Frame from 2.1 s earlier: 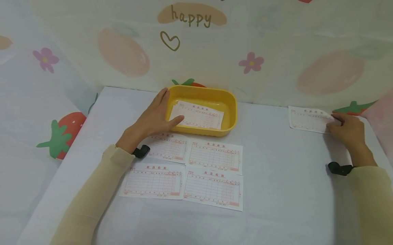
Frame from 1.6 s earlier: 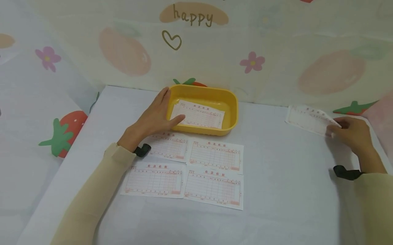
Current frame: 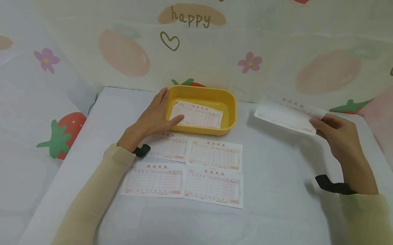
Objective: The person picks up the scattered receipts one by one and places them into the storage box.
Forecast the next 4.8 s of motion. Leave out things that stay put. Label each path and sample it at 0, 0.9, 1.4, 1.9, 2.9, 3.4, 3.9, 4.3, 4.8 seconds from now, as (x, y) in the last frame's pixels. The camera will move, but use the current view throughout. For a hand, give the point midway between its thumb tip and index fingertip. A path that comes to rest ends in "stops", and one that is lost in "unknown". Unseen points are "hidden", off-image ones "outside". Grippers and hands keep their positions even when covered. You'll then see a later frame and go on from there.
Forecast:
white receipt with red print: (289, 116) (227, 109) (209, 112) (200, 114) (197, 116) stops
right hand: (302, 120) (243, 109) (227, 109) (216, 110) (220, 117) (229, 132) (230, 145) (229, 149) (228, 149)

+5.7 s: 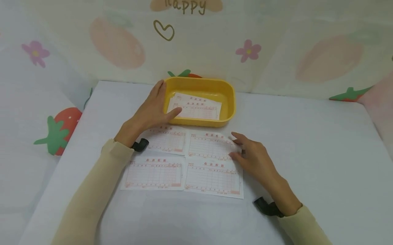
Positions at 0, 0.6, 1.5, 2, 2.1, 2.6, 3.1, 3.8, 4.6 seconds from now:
white receipt with red print: (213, 146) (216, 142) (219, 141) (222, 132) (222, 128) (218, 107) (206, 103) (194, 111) (194, 111)
right hand: (227, 143) (230, 140) (235, 138) (237, 128) (238, 125) (235, 106) (220, 99) (232, 98) (238, 127)

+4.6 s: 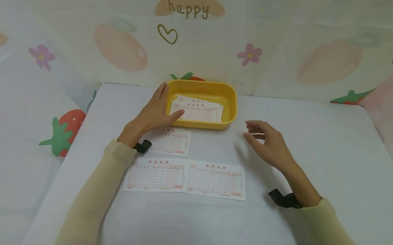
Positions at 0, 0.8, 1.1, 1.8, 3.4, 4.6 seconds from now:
white receipt with red print: (216, 180) (216, 180) (216, 180) (216, 180) (216, 179) (232, 149)
right hand: (240, 129) (234, 161) (230, 166) (228, 171) (230, 172) (251, 147)

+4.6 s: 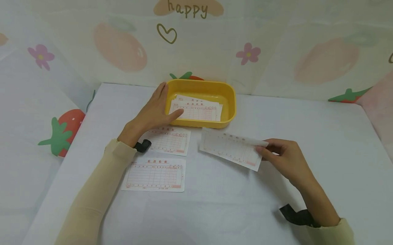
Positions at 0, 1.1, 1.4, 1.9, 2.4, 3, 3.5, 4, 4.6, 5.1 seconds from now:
white receipt with red print: (232, 148) (215, 101) (208, 103) (202, 109) stops
right hand: (250, 146) (232, 101) (224, 99) (227, 93) (228, 98) (213, 115) (192, 132) (181, 138) stops

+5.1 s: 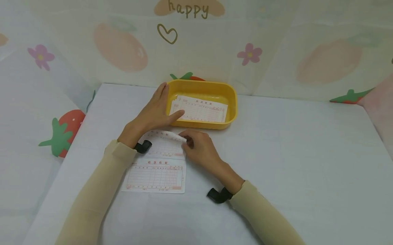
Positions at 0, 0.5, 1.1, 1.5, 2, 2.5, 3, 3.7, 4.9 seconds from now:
white receipt with red print: (166, 144) (171, 143) (180, 142) (187, 146) (206, 137) (218, 110) (211, 104) (197, 99) (195, 110)
right hand: (180, 140) (186, 138) (197, 137) (204, 134) (222, 127) (235, 109) (228, 99) (212, 94) (194, 125)

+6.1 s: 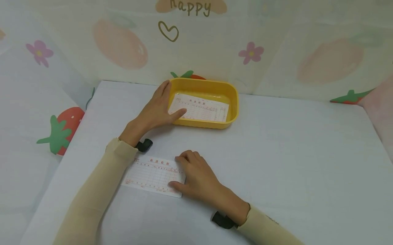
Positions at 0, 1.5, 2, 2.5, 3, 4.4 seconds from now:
white receipt with red print: (154, 175) (158, 174) (173, 174) (193, 171) (213, 140) hidden
right hand: (172, 168) (175, 168) (191, 165) (213, 161) (233, 134) unknown

